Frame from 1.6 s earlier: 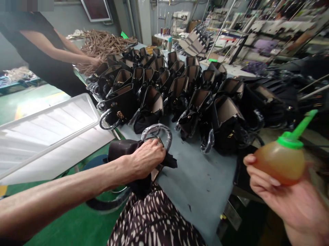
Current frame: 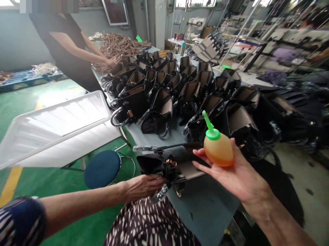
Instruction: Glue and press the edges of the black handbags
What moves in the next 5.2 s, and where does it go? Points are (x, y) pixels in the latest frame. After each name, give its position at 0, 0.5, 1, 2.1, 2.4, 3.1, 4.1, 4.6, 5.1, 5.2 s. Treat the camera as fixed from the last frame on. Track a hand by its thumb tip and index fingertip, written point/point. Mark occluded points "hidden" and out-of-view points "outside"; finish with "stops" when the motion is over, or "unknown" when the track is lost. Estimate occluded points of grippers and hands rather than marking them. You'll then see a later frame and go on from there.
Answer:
amber glue squeeze bottle with green nozzle: (218, 147) (215, 143) (216, 148) (228, 165) (227, 164) (227, 166) (227, 166) (232, 165) stops
black handbag with plastic-wrapped handles: (172, 166) (169, 164) (172, 169) (182, 179) (182, 179) (182, 179) (185, 179) (184, 177) stops
left hand: (150, 186)/(159, 186) (152, 196)/(166, 187) (161, 178)/(161, 183) (168, 171)/(163, 166) (167, 164)/(163, 165) (160, 166)/(165, 164) (180, 164)/(173, 156) (157, 158)/(165, 149) (173, 156)/(169, 146) (179, 158)/(167, 146)
right hand: (232, 138)/(210, 141) (230, 135)/(209, 137) (232, 139)/(210, 142) (244, 153)/(222, 153) (246, 155)/(222, 154) (244, 156)/(222, 154) (244, 156)/(222, 154) (249, 155)/(225, 153) (251, 156)/(226, 154) (252, 157)/(226, 154)

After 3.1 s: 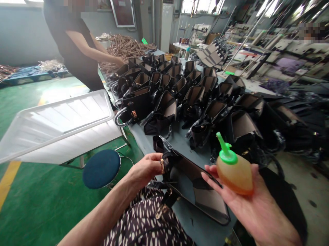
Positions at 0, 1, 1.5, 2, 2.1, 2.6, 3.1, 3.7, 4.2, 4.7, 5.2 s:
amber glue squeeze bottle with green nozzle: (234, 172) (234, 172) (238, 171) (239, 172) (239, 172) (240, 173) (244, 175) (240, 189) (246, 170) (234, 163) (229, 159)
black handbag with plastic-wrapped handles: (188, 183) (189, 184) (189, 181) (189, 180) (189, 181) (189, 181) (189, 183) (169, 196) (144, 204) (141, 206) (146, 195)
left hand: (165, 169)/(170, 166) (185, 168)/(178, 159) (161, 160)/(169, 151) (178, 160)/(173, 149) (183, 162)/(171, 149) (177, 156)/(172, 153) (177, 153)/(181, 152) (181, 147)/(182, 147) (172, 158)/(169, 160) (171, 163)/(166, 165) (172, 162)/(166, 164)
right hand: (251, 163)/(228, 160) (252, 163)/(228, 160) (257, 162)/(231, 159) (259, 164)/(233, 160) (259, 165)/(233, 160) (261, 164)/(233, 161) (266, 166)/(236, 162) (254, 175)/(228, 176) (248, 176)/(245, 158) (233, 168)/(238, 146) (233, 165)/(226, 154)

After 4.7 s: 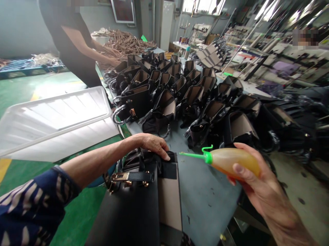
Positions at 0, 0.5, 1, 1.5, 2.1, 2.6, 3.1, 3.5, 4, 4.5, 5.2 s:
amber glue squeeze bottle with green nozzle: (231, 162) (227, 158) (227, 158) (228, 160) (224, 157) (223, 156) (221, 155) (220, 156) (220, 156) (218, 160) (220, 161)
black handbag with plastic-wrapped handles: (139, 205) (143, 194) (143, 190) (142, 200) (134, 203) (133, 203) (134, 203) (134, 202) (135, 200) (137, 197) (139, 196)
right hand: (231, 167)/(235, 146) (231, 164)/(224, 153) (233, 162)/(229, 151) (228, 164)/(232, 150) (224, 163)/(230, 144) (222, 160)/(226, 143) (220, 158)/(225, 143) (219, 160)/(224, 144) (219, 159)/(224, 143) (217, 162)/(221, 147) (218, 164)/(222, 149)

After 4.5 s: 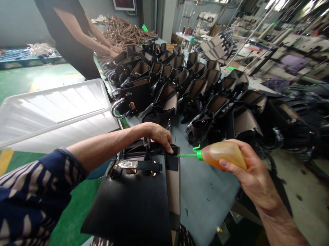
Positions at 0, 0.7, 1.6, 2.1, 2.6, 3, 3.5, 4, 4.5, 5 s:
amber glue squeeze bottle with green nozzle: (222, 156) (222, 158) (223, 168) (222, 176) (219, 183) (219, 188) (220, 192) (218, 189) (214, 185) (210, 172)
black handbag with plastic-wrapped handles: (136, 191) (138, 190) (140, 187) (141, 185) (142, 183) (144, 180) (146, 177) (148, 173) (152, 161) (154, 153)
left hand: (173, 154)/(166, 155) (172, 153)/(165, 153) (172, 151)/(165, 152) (171, 150)/(163, 149) (169, 149)/(163, 148) (170, 148)/(163, 148) (170, 146)/(162, 145) (170, 145)/(164, 144) (173, 141)/(167, 139) (166, 150)/(166, 147)
right hand: (220, 158)/(225, 143) (221, 160)/(225, 145) (222, 172)/(225, 154) (220, 180)/(222, 162) (218, 189)/(219, 168) (218, 194)/(219, 174) (219, 196)/(220, 177) (217, 192)/(218, 176) (214, 188)/(216, 175) (210, 173)/(214, 165)

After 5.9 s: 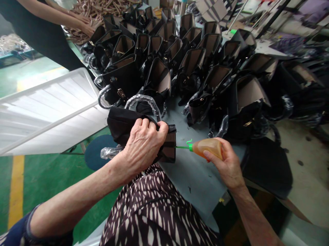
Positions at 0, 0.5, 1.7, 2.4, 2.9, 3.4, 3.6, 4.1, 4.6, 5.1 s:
amber glue squeeze bottle with green nozzle: (206, 149) (205, 152) (205, 157) (204, 160) (204, 161) (204, 163) (205, 163) (203, 165) (201, 167) (200, 169)
black handbag with plastic-wrapped handles: (144, 138) (143, 140) (138, 159) (137, 161) stops
left hand: (154, 135)/(159, 128) (152, 138)/(160, 128) (151, 164)/(155, 151) (150, 173)/(156, 158) (149, 176)/(156, 161) (147, 178)/(155, 161) (148, 177)/(155, 161) (150, 177)/(155, 161) (147, 177)/(154, 162) (147, 176)/(154, 161)
right hand: (205, 150)/(212, 140) (203, 154)/(209, 143) (204, 160)/(209, 149) (203, 161)/(206, 151) (203, 160)/(205, 154) (203, 161)/(204, 157) (203, 162)/(203, 157) (201, 164)/(200, 159) (200, 166)/(198, 161) (200, 168)/(198, 163)

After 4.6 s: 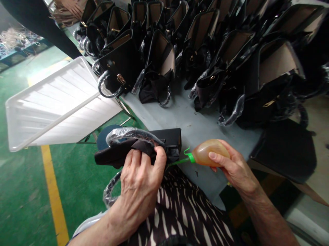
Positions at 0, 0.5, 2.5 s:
amber glue squeeze bottle with green nozzle: (210, 153) (209, 155) (211, 164)
left hand: (152, 163)/(159, 148) (152, 162)/(158, 147) (149, 157)/(153, 143)
right hand: (209, 151)/(207, 147) (208, 154)/(206, 149) (212, 163)/(210, 154)

